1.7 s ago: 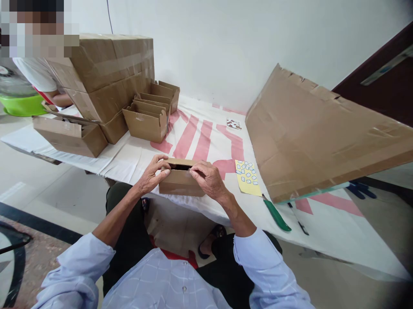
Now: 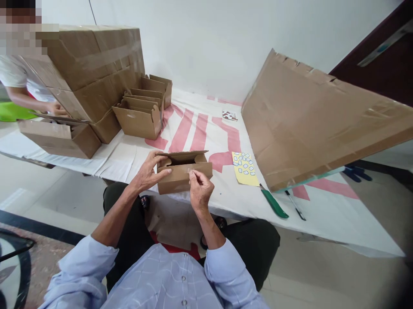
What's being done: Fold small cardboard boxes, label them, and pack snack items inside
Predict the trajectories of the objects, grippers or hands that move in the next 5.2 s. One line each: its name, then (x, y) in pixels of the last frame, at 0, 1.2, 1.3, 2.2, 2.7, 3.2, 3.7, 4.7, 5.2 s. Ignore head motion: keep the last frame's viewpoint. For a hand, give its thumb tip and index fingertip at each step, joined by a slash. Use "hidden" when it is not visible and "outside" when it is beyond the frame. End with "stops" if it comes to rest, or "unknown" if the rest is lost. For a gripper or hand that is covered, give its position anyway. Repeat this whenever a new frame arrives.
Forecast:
small brown cardboard box: (183, 173) (186, 177) (186, 177) (187, 173) (185, 183) (185, 181) (195, 184) stops
yellow snack box: (184, 174) (184, 174) (184, 174) (184, 174) (181, 181) (181, 174) (204, 165) (197, 103) (195, 134)
left hand: (170, 170)/(170, 160) (170, 167)/(173, 167) (174, 176)/(176, 164) (157, 166)/(169, 160) (172, 190)/(168, 157) (170, 188)/(163, 161) (171, 163)/(168, 142) unknown
right hand: (192, 171)/(188, 173) (204, 197)/(200, 195) (201, 200)/(199, 196) (213, 175)/(212, 177) (199, 189)/(195, 179) (196, 179)/(191, 170) (213, 155)/(209, 139) (208, 122)/(206, 108) (204, 145)/(203, 133)

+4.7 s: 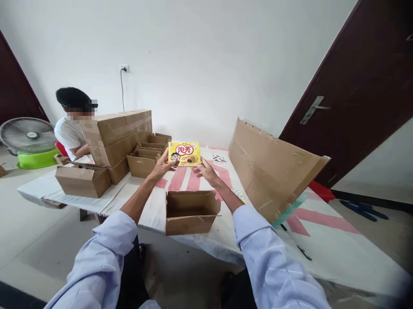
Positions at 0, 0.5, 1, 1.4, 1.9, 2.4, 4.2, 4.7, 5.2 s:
small brown cardboard box: (191, 213) (191, 213) (191, 213) (191, 213) (191, 213) (191, 213) hidden (179, 195) (163, 185)
yellow snack box: (185, 154) (186, 173) (184, 174) (190, 150) (186, 158) (166, 170) (155, 160) stops
right hand: (195, 164)/(194, 155) (195, 181)/(194, 173) (194, 183)/(194, 174) (201, 163)/(203, 150) (198, 172)/(201, 155) (188, 183)/(187, 172) unknown

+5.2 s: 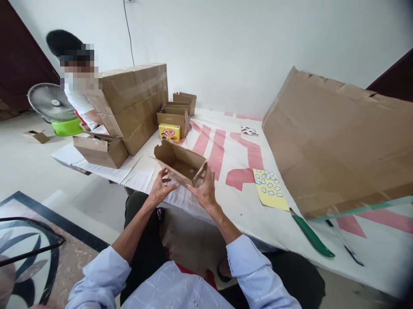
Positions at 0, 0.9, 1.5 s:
small brown cardboard box: (181, 164) (195, 168) (203, 175)
left hand: (178, 183)/(169, 170) (170, 178)/(165, 170) (189, 197)/(175, 167)
right hand: (183, 182)/(203, 161) (209, 177)/(212, 165) (224, 180)/(217, 180)

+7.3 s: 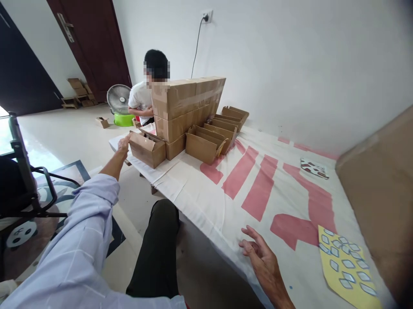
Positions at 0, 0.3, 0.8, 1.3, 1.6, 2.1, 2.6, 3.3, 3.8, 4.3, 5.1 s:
small brown cardboard box: (147, 149) (156, 153) (213, 194) (229, 219) (230, 219) (236, 220) (234, 221) (235, 223) (236, 222) (239, 222) (227, 229)
left hand: (139, 132)/(138, 138) (145, 141)/(141, 146) (191, 196)/(186, 191) (212, 203)/(216, 194) (215, 214)/(218, 194) (217, 220)/(222, 197) (221, 214)/(218, 210) (221, 214)/(215, 213) (222, 211)/(222, 204) (227, 206)/(225, 205) (209, 211)/(197, 203)
right hand: (245, 238)/(243, 227) (219, 203)/(220, 193) (231, 217)/(235, 200) (259, 224)/(260, 219) (246, 211)/(248, 214) (254, 213)/(251, 216) (263, 211)/(257, 208) (265, 213)/(263, 217) (243, 215)/(238, 214) (239, 210)/(236, 207) (230, 261)/(242, 248)

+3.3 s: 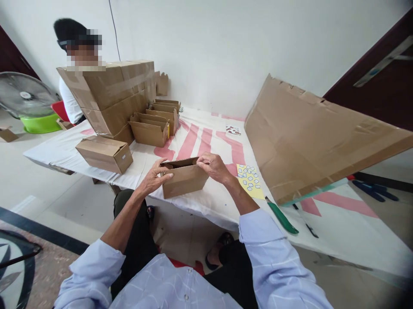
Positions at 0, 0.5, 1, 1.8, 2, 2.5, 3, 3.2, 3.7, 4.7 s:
small brown cardboard box: (184, 178) (185, 176) (188, 176) (178, 182) (177, 183) (176, 178) (196, 174) (198, 174) (201, 175) (208, 174)
small blue-edged label sticker: hidden hidden hidden hidden hidden hidden (180, 182) (180, 182) (180, 182) (217, 199)
left hand: (173, 175)/(171, 178) (175, 174)/(174, 169) (178, 170)/(177, 169) (161, 176)/(153, 174) (158, 176)/(148, 174) (164, 169)/(155, 164) (181, 166)/(188, 163) (185, 171)/(195, 161) (188, 173)/(192, 165) (200, 181)/(200, 178)
right hand: (199, 162)/(199, 165) (187, 169)/(185, 170) (185, 168)/(184, 167) (189, 205)/(194, 193) (188, 203)/(190, 194) (186, 192)/(190, 181) (215, 171)/(213, 175) (216, 170)/(215, 175) (221, 187)/(220, 184) (211, 198)/(209, 193)

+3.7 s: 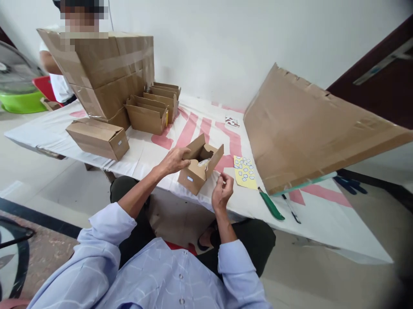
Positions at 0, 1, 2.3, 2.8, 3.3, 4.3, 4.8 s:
small blue-edged label sticker: (190, 179) (210, 185) (211, 185) (209, 185) (214, 186) (218, 187) (239, 197)
left hand: (188, 162)/(192, 154) (199, 170)/(199, 167) (202, 172)/(204, 172) (202, 172)/(204, 171) (202, 172)/(204, 172) (203, 172)/(205, 172) (200, 169)/(200, 168)
right hand: (220, 177)/(218, 174) (209, 187)/(207, 182) (211, 182)/(212, 184) (209, 182)/(212, 184) (214, 184)/(212, 184) (215, 187)/(214, 184) (238, 197)/(234, 194)

